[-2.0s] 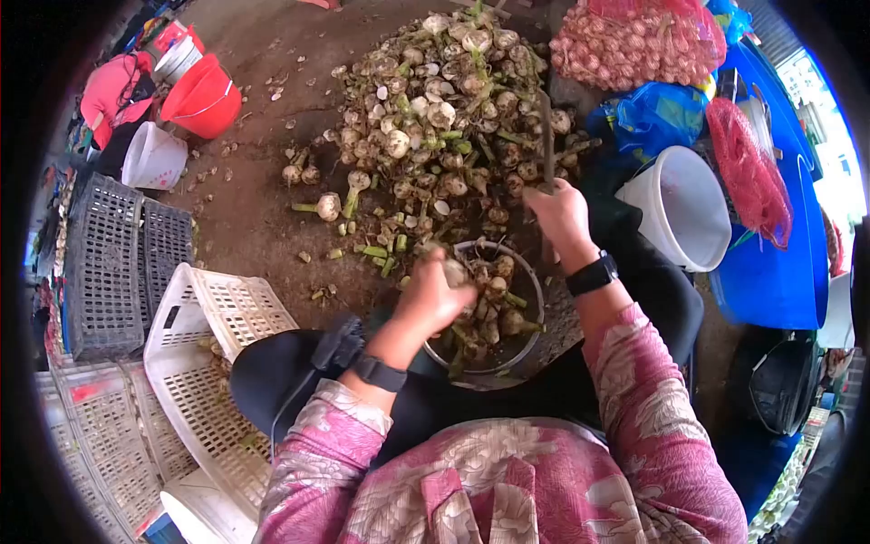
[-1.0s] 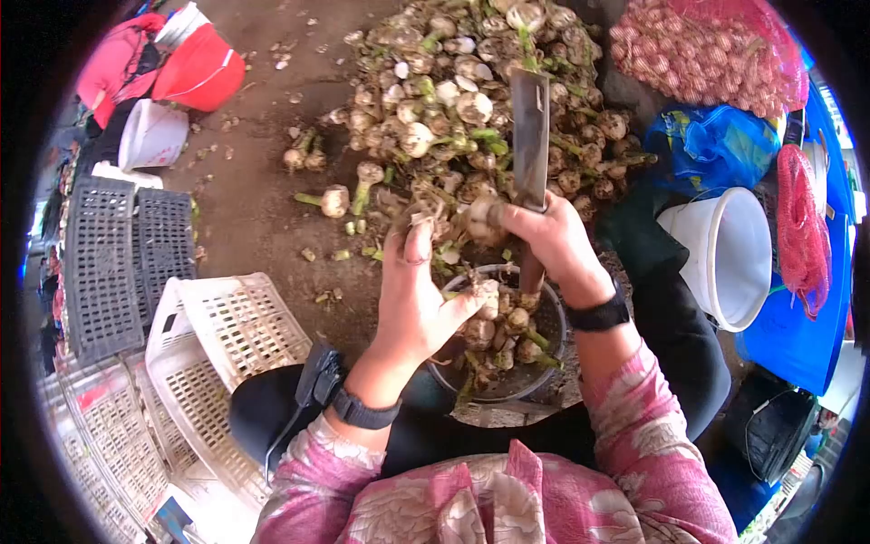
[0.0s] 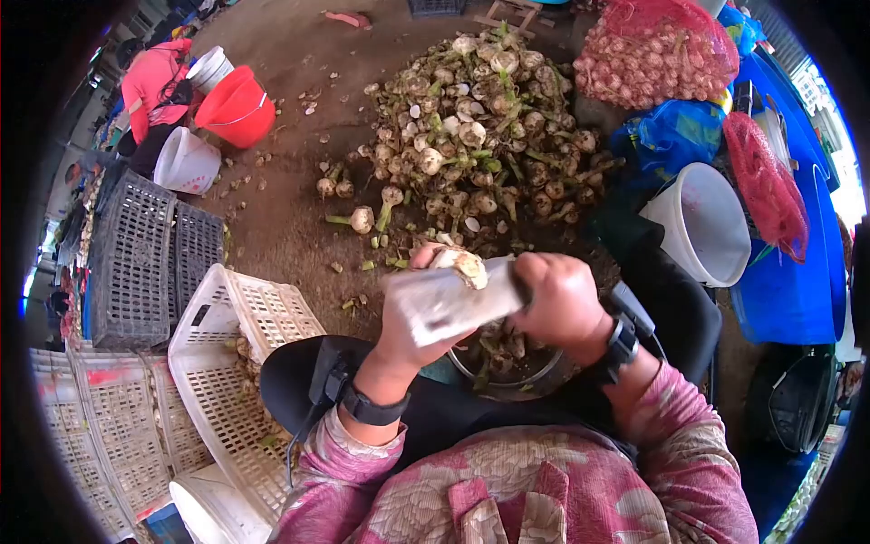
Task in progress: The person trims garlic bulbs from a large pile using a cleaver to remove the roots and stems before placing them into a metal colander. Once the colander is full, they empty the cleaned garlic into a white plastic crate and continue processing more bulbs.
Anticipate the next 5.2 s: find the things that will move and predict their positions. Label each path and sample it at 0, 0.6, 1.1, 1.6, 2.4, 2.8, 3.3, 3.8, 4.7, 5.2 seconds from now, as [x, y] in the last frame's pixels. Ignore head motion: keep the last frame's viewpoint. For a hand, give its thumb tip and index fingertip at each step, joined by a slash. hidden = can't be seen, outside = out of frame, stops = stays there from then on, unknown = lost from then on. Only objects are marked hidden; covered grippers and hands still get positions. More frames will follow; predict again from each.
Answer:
steel cleaver with wooden handle: [465, 299] [528, 205] [504, 256] [574, 141] [517, 161] [552, 133] [559, 144] [524, 181] [456, 303] [495, 231]
garlic bulb with stem: [457, 269] [428, 250] [398, 249] [490, 289] hidden hidden hidden hidden hidden hidden
garlic bulb with stem: hidden hidden hidden hidden hidden hidden [542, 175] [469, 234] [442, 251] [458, 258]
left hand: [471, 294]/[458, 255] [455, 272]/[421, 214] [418, 258]/[405, 220] [489, 317]/[487, 293] [510, 280]/[506, 259] [519, 285]/[511, 261] [508, 260]/[501, 236] [492, 252]/[473, 208] [406, 228]/[446, 242] [479, 283]/[448, 226]
right hand: [509, 299]/[517, 277] [523, 248]/[534, 253] [512, 297]/[523, 296] [562, 173]/[573, 170] [530, 178]/[539, 172] [564, 159]/[570, 159] [552, 152]/[565, 158] [504, 204]/[490, 216] [499, 301]/[509, 282] [523, 260]/[535, 254]

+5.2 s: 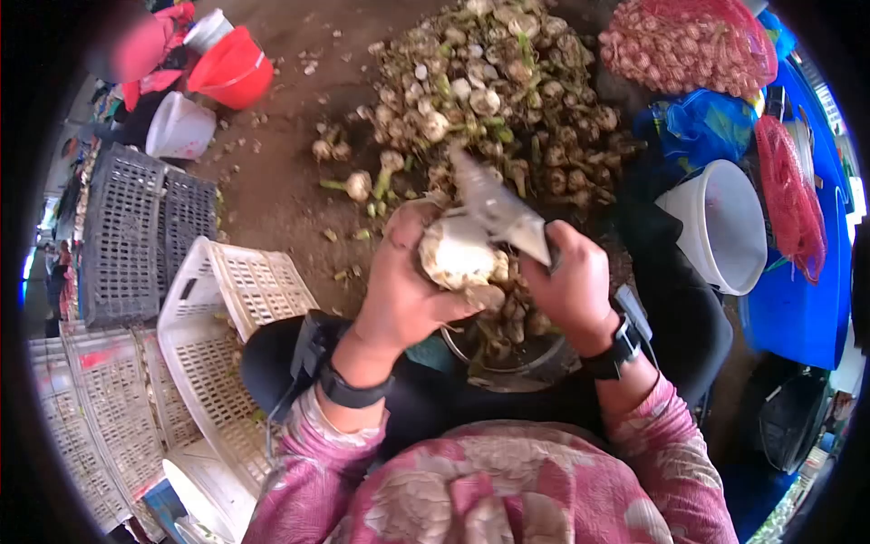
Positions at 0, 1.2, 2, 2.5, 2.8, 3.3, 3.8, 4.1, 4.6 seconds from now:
steel cleaver with wooden handle: [503, 215] [655, 223] [600, 213] [423, 368] [551, 212] [545, 179] [619, 144] [655, 193] [654, 199]
garlic bulb with stem: [457, 252] [508, 258] [508, 258] hidden hidden hidden hidden hidden hidden
garlic bulb with green stem: [434, 126] [434, 126] [412, 79] [459, 274] [457, 315] [379, 243] [497, 252] [499, 278] [493, 267]
left hand: [480, 285]/[447, 210] [442, 140]/[439, 149] [426, 107]/[427, 73] [474, 287]/[457, 237] [488, 365]/[464, 271] [408, 266]/[370, 193] [519, 287]/[502, 238] [496, 317]/[503, 297] [357, 165]/[355, 171]
right hand: [533, 253]/[547, 246] [611, 262]/[596, 270] [563, 256]/[559, 255] [505, 348]/[529, 334] [563, 265]/[572, 261] [532, 256]/[541, 255] [591, 215]/[595, 214] [617, 242]/[614, 242] [608, 241]/[603, 236]

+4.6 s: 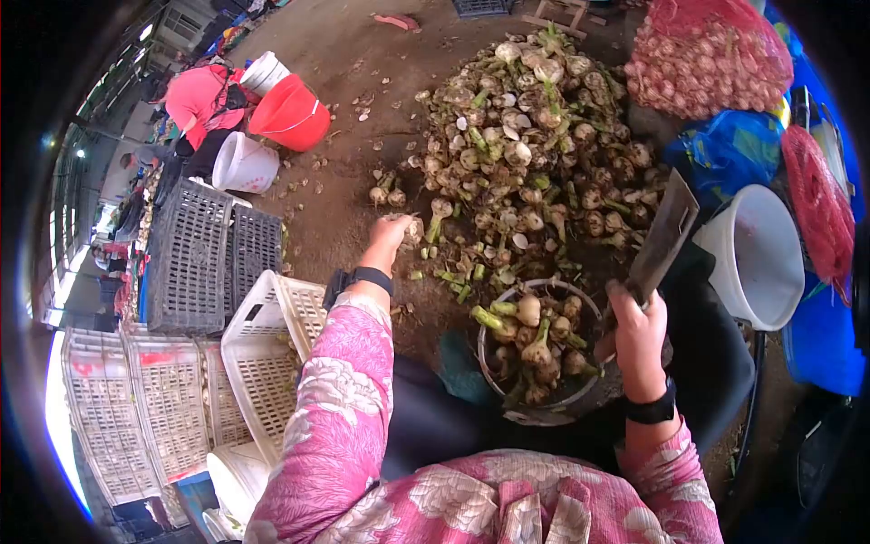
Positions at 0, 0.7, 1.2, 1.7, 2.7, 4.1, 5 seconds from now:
steel cleaver with wooden handle: [661, 245] [605, 232] [626, 259] [435, 370] [562, 262] [683, 233] [607, 260]
garlic bulb with green stem: [442, 208] [443, 204] [419, 165] [460, 319] [415, 274] [580, 250] hidden
garlic bulb with stem: hidden hidden hidden hidden hidden [482, 143] [463, 354]
left hand: [406, 215]/[405, 220] [454, 207]/[437, 209] [440, 182]/[443, 159] [424, 276]/[478, 289] [416, 292]/[396, 224] [495, 146]/[485, 151] [481, 373]/[492, 307]
right hand: [615, 289]/[612, 285] [578, 269]/[573, 277] [591, 302]/[599, 290] [495, 375]/[512, 358] [553, 309]/[563, 296] [643, 266]/[633, 265] [568, 324]/[592, 329]

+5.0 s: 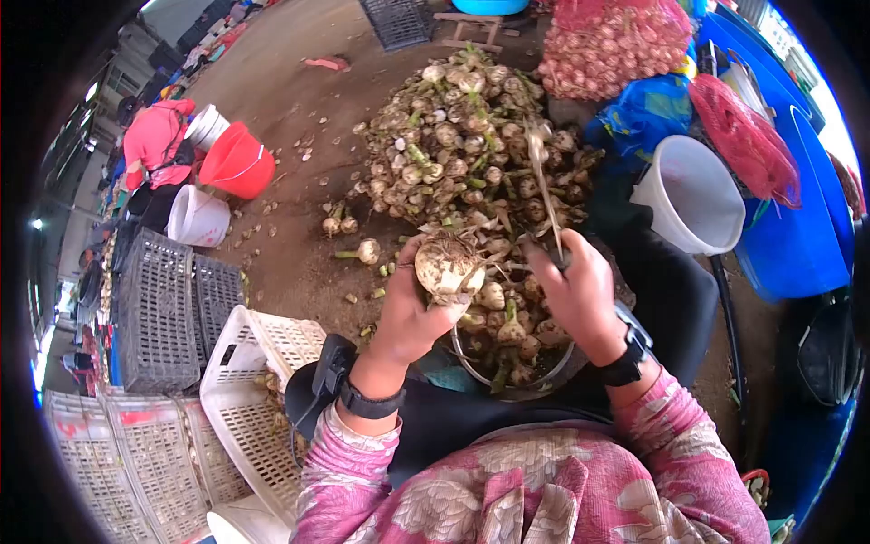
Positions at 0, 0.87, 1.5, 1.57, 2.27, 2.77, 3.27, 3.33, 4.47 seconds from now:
steel cleaver with wooden handle: [546, 197] [525, 212] [539, 183] [566, 163] [595, 182] [593, 184] [546, 188] [541, 190] [429, 289]
garlic bulb with stem: [449, 267] [421, 241] [480, 277] [508, 293] [524, 232] hidden hidden hidden hidden
garlic bulb with stem: hidden hidden hidden hidden [453, 191] [476, 173] [495, 240] [488, 240] [413, 241]
left hand: [466, 300]/[462, 246] [442, 284]/[392, 216] [495, 303]/[481, 263] [508, 309]/[507, 274] [458, 176]/[459, 185] [483, 194]/[490, 194] [481, 271]/[477, 262] [473, 275]/[470, 266] [417, 256]/[430, 231]
right hand: [529, 257]/[552, 260] [522, 252]/[533, 252] [536, 228]/[547, 231] [547, 213]/[554, 219] [571, 221]/[570, 228] [570, 217]/[569, 222] [535, 218]/[499, 218] [527, 218]/[489, 219] [483, 292]/[498, 276]

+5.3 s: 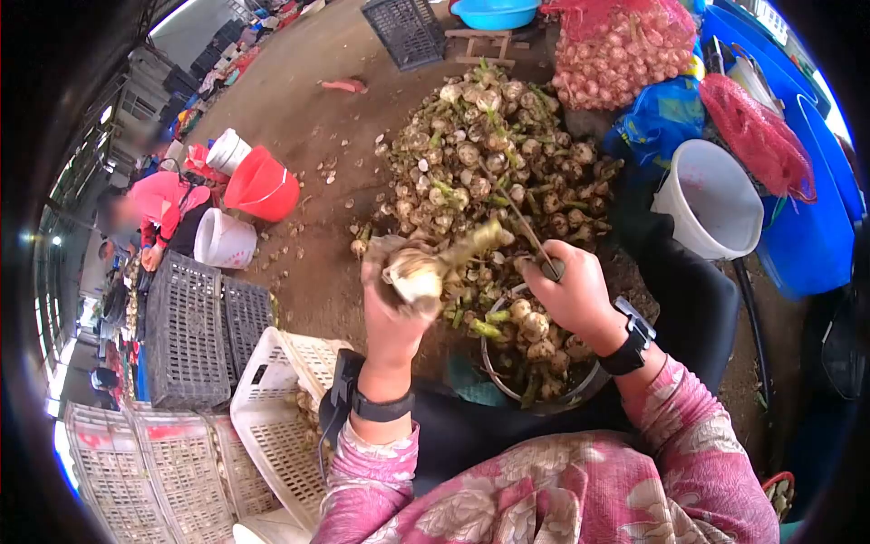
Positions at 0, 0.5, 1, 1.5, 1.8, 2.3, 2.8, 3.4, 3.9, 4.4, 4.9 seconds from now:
steel cleaver with wooden handle: [527, 231] [525, 236] [619, 176] [465, 312] [532, 249] [613, 200] [639, 188] [573, 215] [576, 199] [573, 234] [476, 338]
garlic bulb with stem: [413, 276] [434, 275] [413, 288] [449, 273] [446, 297] [540, 334] [533, 326] [533, 326] hidden hidden hidden
large garlic bulb with green stem: [396, 272] [396, 272] [396, 272] [396, 272] [396, 272] [396, 272] [396, 272] [397, 269] [498, 238] [479, 291] [466, 298]
left hand: [439, 296]/[400, 248] [448, 295]/[424, 238] [344, 276]/[417, 253] [484, 327]/[454, 276] [482, 327]/[442, 278] [541, 354]/[538, 322] [477, 287]/[467, 279] [404, 278]/[384, 265] [498, 240]/[506, 227] [506, 318]/[482, 265] [480, 333]/[470, 284]
right hand: [525, 267]/[536, 263] [529, 267]/[539, 263] [594, 231]/[598, 238] [517, 318]/[531, 303] [555, 291]/[566, 282] [602, 247]/[609, 247] [614, 242]/[616, 246] [556, 257]/[556, 263] [539, 241]/[543, 249] [554, 286]/[570, 288] [520, 332]/[528, 312]

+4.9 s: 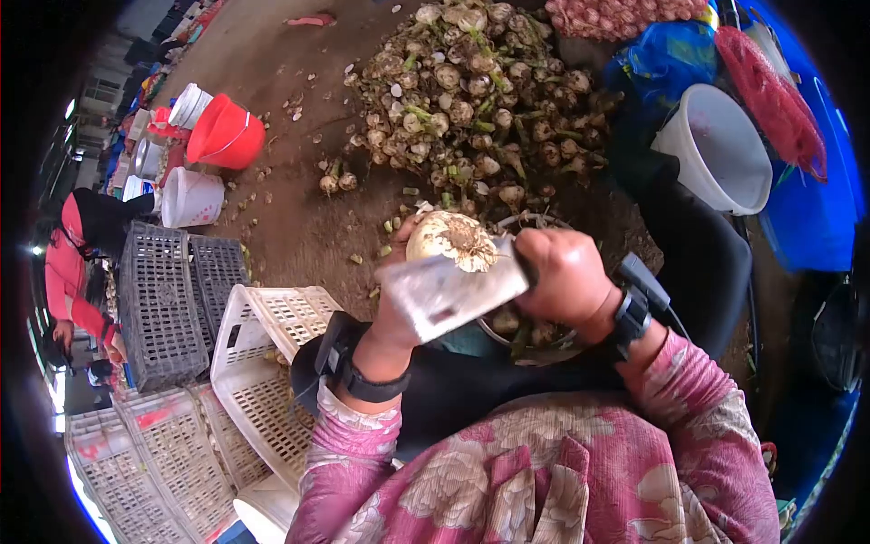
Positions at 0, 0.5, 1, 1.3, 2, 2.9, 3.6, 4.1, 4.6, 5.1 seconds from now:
steel cleaver with wooden handle: [459, 288] [546, 164] [496, 176] [598, 111] [592, 155] [584, 134] [200, 291] outside [816, 118] [590, 171]
round metal colander: [536, 290] [536, 290] [536, 290] [536, 290] [531, 287] [501, 204] [186, 405] [150, 425] [436, 149] [374, 191]
large garlic bulb with green stem: [446, 242] [415, 235] [343, 266] [498, 253] [561, 281] stops
left hand: [466, 289]/[451, 224] [442, 293]/[400, 191] [310, 300]/[321, 215] [510, 276]/[499, 230] [488, 266]/[477, 263] [420, 223]/[409, 223] [145, 469]/[133, 463] [179, 486]/[174, 490] [269, 210]/[264, 199] [301, 223]/[285, 220]
right hand: [513, 281]/[523, 256] [554, 213]/[562, 208] [525, 231]/[531, 225] [577, 180]/[581, 177] [588, 200]/[598, 199] [580, 170]/[581, 175] [185, 315]/[197, 293] outside [829, 199]/[833, 198] [568, 212]/[576, 213]

